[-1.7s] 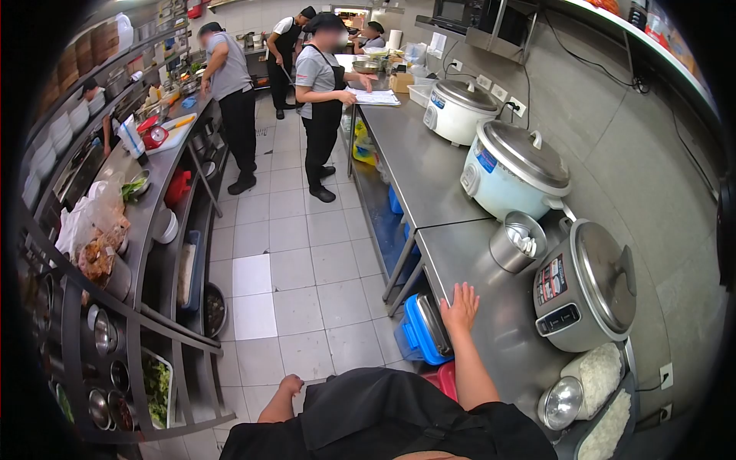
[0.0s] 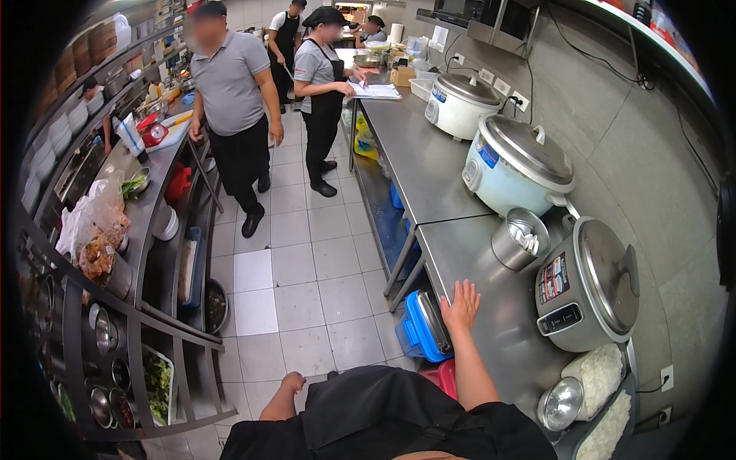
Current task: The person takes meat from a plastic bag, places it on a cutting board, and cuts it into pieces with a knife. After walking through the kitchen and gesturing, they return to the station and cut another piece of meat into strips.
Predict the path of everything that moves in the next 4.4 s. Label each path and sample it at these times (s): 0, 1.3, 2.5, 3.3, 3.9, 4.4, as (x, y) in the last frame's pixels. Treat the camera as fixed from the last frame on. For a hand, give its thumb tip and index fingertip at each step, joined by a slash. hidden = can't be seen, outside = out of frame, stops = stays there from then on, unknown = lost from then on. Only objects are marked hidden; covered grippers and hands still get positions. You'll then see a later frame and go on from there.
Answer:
left hand: (304, 379)/(303, 381) (321, 369)/(319, 369) (326, 368)/(324, 369) (318, 371)/(315, 372) stops

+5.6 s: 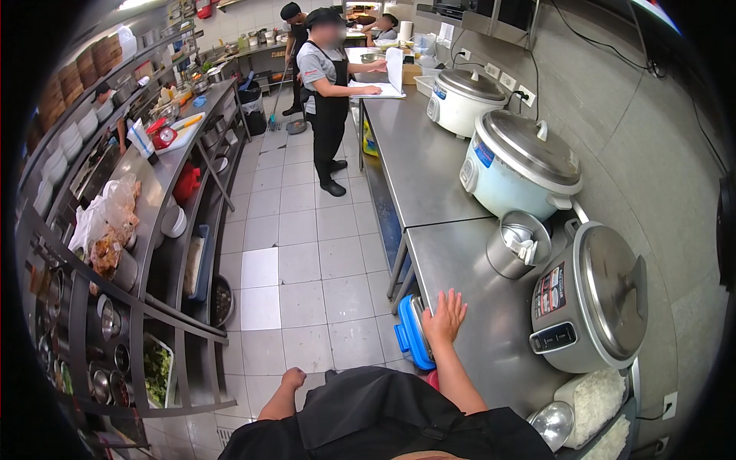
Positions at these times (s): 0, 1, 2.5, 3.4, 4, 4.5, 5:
left hand: (305, 372)/(304, 373) (304, 371)/(304, 372) (302, 368)/(299, 372) (298, 361)/(297, 366) stops

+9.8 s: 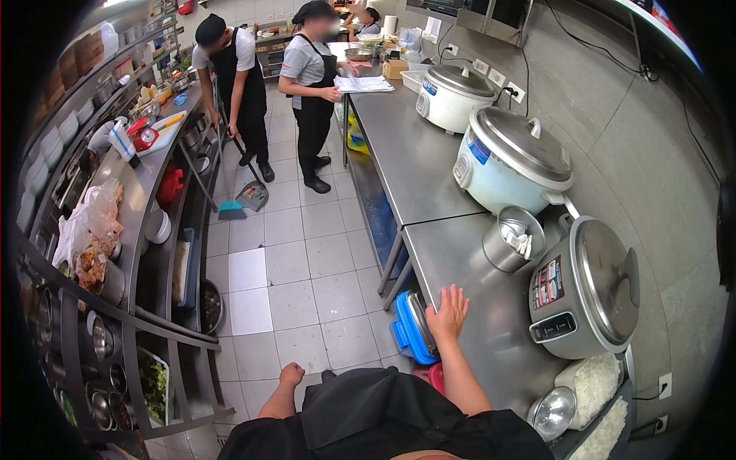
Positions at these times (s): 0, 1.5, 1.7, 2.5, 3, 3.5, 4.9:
left hand: (303, 367)/(300, 368) (303, 363)/(300, 364) (298, 362)/(296, 362) (307, 349)/(303, 348) (345, 328)/(342, 327) (381, 325)/(382, 323) outside
right hand: (432, 304)/(445, 286) (433, 304)/(445, 286) (433, 304)/(445, 287) (437, 304)/(447, 290) (464, 333)/(456, 344) (422, 411)/(417, 413) outside

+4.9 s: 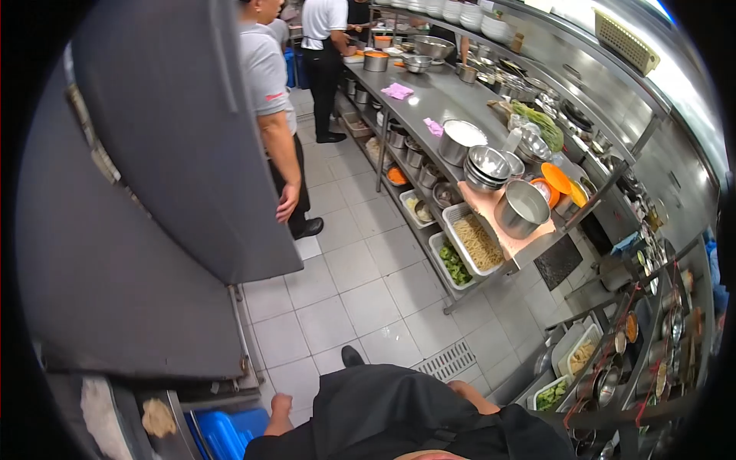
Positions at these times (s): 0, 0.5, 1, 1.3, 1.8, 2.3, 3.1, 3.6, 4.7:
left hand: (292, 393)/(292, 398) (354, 237)/(352, 240) (323, 210)/(320, 215) (320, 180)/(318, 185) (340, 108)/(338, 111) (338, 95)/(336, 98) (314, 79)/(312, 81) (281, 96)/(278, 100) (274, 69)/(273, 71)
right hand: (444, 389)/(440, 383) (425, 301)/(424, 301) (413, 217)/(416, 226) (400, 172)/(399, 179) (371, 113)/(370, 115) (359, 87)/(358, 90) (332, 84)/(333, 86) (325, 99)/(327, 102) (297, 90)/(298, 94)

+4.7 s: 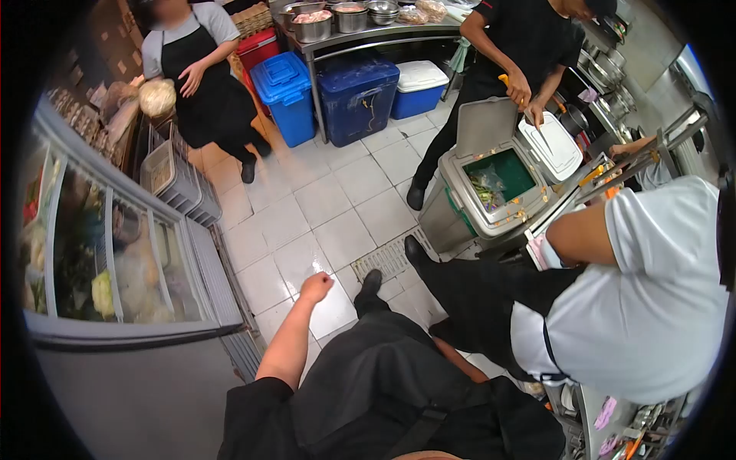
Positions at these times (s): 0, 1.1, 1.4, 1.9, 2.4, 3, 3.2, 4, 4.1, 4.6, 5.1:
left hand: (331, 279)/(327, 278) (372, 98)/(371, 100) (410, 71)/(409, 74) (453, 58)/(452, 60) (484, 54)/(483, 56) (511, 36)/(510, 38) (506, 23)/(506, 25) (458, 1)/(456, 2) (458, 2)/(456, 3) (475, 9)/(474, 7) (473, 12)/(472, 11)
right hand: (422, 333)/(421, 336) (540, 213)/(541, 221) (571, 195)/(572, 204) (573, 181)/(572, 190) (511, 119)/(511, 127) (496, 100)/(495, 105) (499, 107)/(499, 111) (495, 16)/(494, 15) (495, 17)/(494, 18) (495, 13)/(494, 13) (489, 9)/(490, 10)

